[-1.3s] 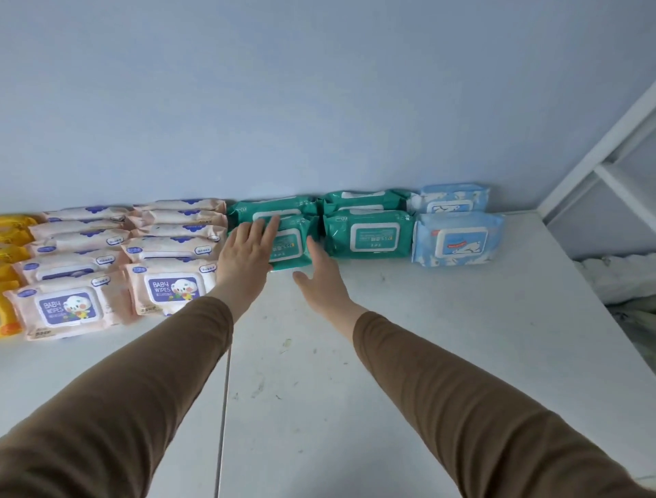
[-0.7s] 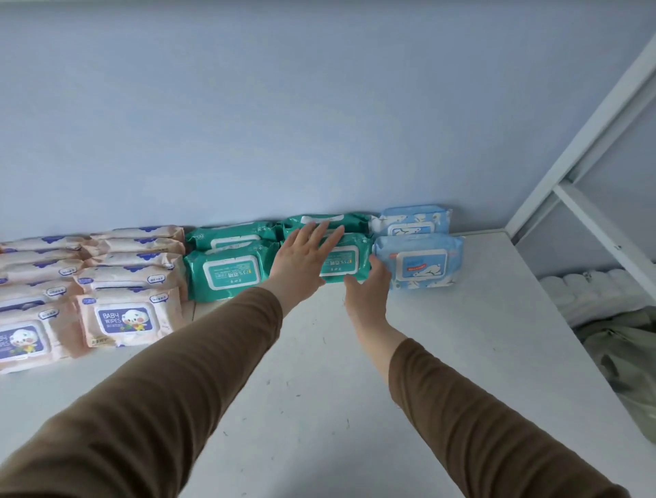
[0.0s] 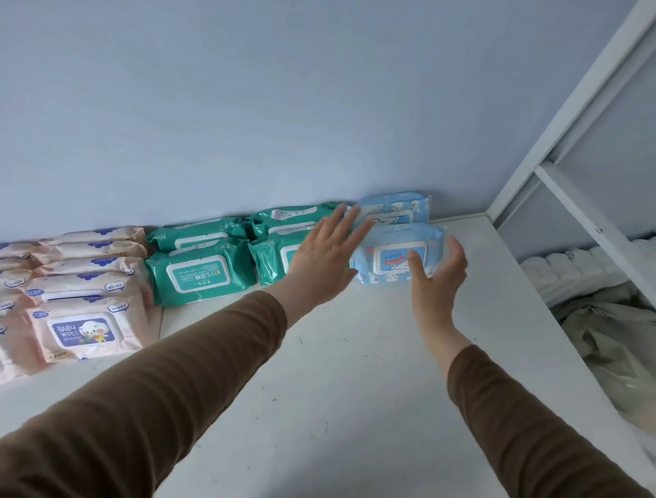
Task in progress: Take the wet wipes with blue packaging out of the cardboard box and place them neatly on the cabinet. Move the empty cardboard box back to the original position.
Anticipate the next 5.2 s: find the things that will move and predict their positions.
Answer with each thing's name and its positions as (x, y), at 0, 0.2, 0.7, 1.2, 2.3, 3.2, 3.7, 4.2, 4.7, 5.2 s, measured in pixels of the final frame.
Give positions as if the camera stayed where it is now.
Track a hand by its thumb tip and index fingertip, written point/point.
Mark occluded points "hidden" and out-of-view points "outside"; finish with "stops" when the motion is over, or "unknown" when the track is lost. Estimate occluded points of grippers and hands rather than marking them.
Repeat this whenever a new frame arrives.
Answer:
left hand: (358, 269)/(367, 215) (372, 272)/(387, 226) (305, 273)/(305, 218) (295, 333)/(297, 280) outside outside outside outside unknown
right hand: (410, 252)/(443, 241) (404, 249)/(437, 225) (394, 271)/(424, 239) (358, 325)/(373, 278) outside outside outside outside outside outside

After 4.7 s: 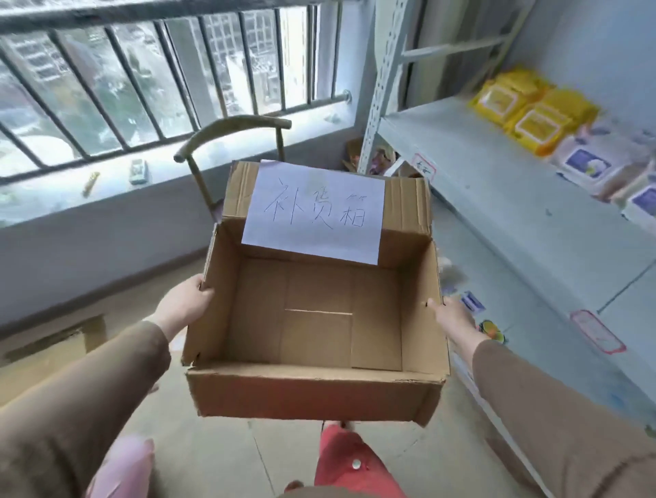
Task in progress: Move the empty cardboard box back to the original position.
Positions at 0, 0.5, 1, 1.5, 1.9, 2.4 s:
open cardboard box with paper label: (320, 300) (277, 206) (265, 183) stops
left hand: (211, 290)/(215, 288) (187, 226)/(189, 226) (196, 210)/(194, 208) (203, 209)/(201, 209) (207, 211)/(193, 208) (210, 207)/(193, 203)
right hand: (428, 300)/(438, 306) (355, 183)/(363, 182) (333, 162)/(339, 164) (330, 163)/(330, 168) (326, 166)/(333, 168) (325, 164)/(334, 159)

